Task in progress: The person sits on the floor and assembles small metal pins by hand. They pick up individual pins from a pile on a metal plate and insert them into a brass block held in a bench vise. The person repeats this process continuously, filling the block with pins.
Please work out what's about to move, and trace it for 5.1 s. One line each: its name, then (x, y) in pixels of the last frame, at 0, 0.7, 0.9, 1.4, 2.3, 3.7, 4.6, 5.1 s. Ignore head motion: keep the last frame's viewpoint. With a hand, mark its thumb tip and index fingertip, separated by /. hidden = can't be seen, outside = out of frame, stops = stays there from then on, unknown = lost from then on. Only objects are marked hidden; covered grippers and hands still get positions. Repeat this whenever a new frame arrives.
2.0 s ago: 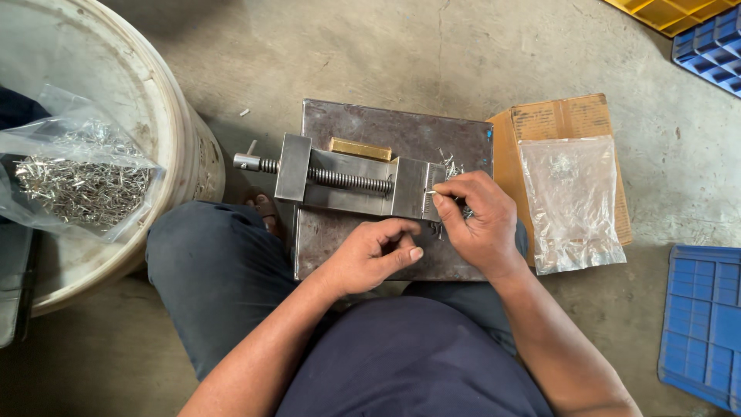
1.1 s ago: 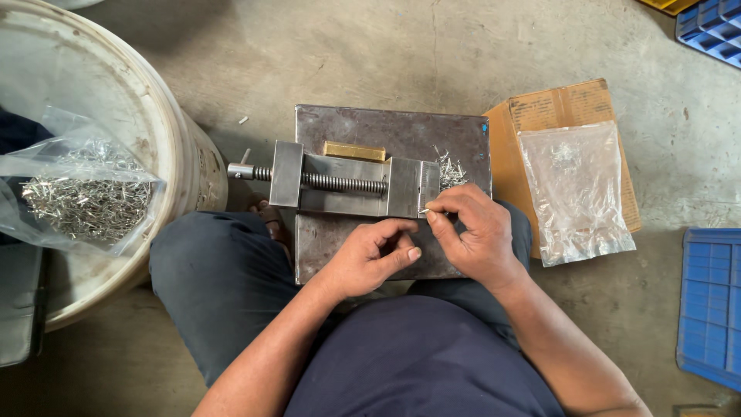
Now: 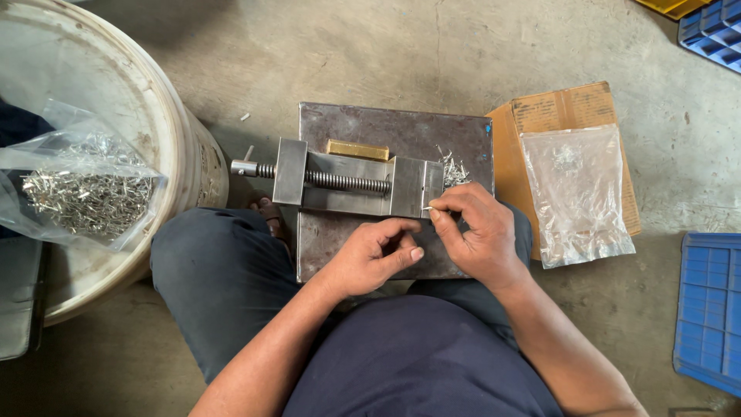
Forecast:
small metal pin: hidden hidden hidden hidden hidden hidden (422, 250) (425, 215)
left hand: (418, 254)/(421, 233) (415, 249)/(417, 230) (416, 248)/(417, 232) (419, 249)/(420, 235) (421, 254)/(416, 252) (420, 251)/(415, 247) (418, 253)/(414, 258) (417, 255)/(412, 251)
right hand: (433, 210)/(436, 204) (457, 215)/(457, 203) (459, 233)/(457, 223) (448, 238)/(448, 233) (444, 225)/(448, 220) (441, 234)/(444, 229) (429, 252)/(431, 246) (430, 215)/(436, 210)

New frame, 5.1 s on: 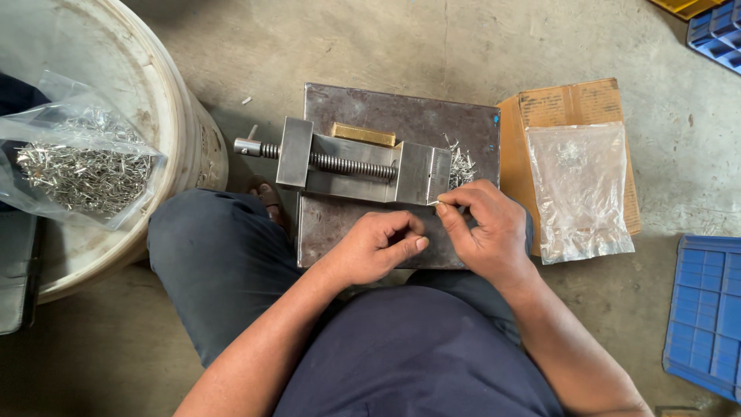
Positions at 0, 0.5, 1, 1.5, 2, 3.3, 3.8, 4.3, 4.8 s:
small metal pin: hidden hidden hidden (436, 236) (436, 227) (435, 201) hidden hidden hidden
left hand: (424, 244)/(419, 240) (424, 244)/(426, 223) (425, 243)/(417, 240) (428, 249)/(431, 224) (426, 240)/(425, 240) (421, 242)/(425, 221) (421, 242)/(425, 219) (420, 242)/(421, 229) (422, 241)/(421, 229)
right hand: (440, 203)/(446, 199) (440, 203)/(442, 192) (445, 221)/(449, 216) (446, 238)/(444, 237) (445, 233)/(448, 228) (441, 202)/(445, 196) (447, 200)/(448, 189) (464, 212)/(466, 203) (455, 220)/(458, 216)

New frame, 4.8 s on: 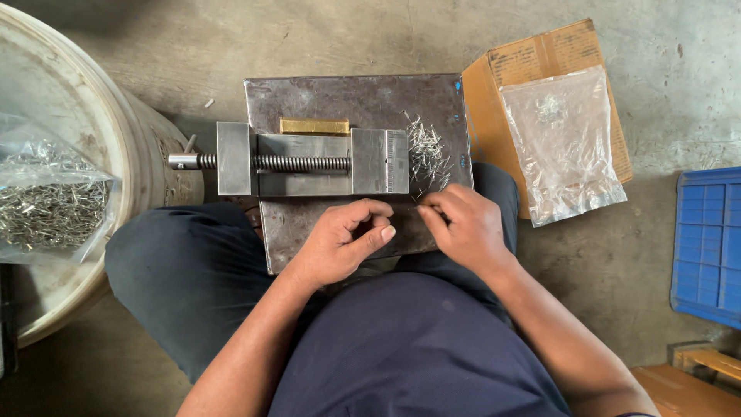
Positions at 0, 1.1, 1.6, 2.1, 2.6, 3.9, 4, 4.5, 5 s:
small metal pin: hidden hidden hidden hidden (394, 218) (390, 186) hidden hidden hidden
left hand: (390, 233)/(390, 220) (389, 234)/(388, 220) (390, 235)/(390, 222) (389, 236)/(390, 222) (395, 237)/(396, 228) (389, 240)/(391, 208) (389, 240)/(390, 213) (274, 219)/(275, 214) (165, 143)/(187, 165)
right hand: (426, 205)/(429, 200) (444, 193)/(443, 184) (422, 172)/(422, 169) (420, 171)/(422, 168) (401, 219)/(403, 214) (398, 194)/(398, 181) (396, 197)/(399, 175) (400, 184)/(399, 122) (383, 213)/(401, 123)

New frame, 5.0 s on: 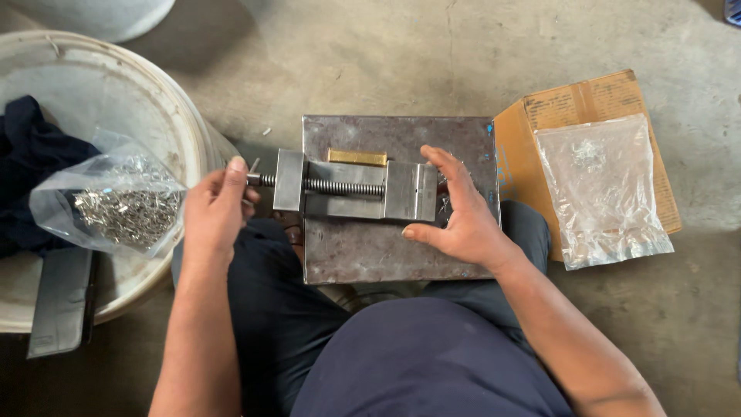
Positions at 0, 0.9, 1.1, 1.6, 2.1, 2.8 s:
left hand: (237, 163)/(251, 182) (270, 154)/(266, 180) (265, 141)/(260, 166) (263, 139)/(260, 162) (267, 142)/(266, 165) (268, 140)/(268, 164)
right hand: (408, 232)/(429, 153) (411, 236)/(434, 163) (414, 235)/(435, 161) (419, 221)/(420, 142) (320, 158)/(325, 160) (349, 177)/(344, 163)

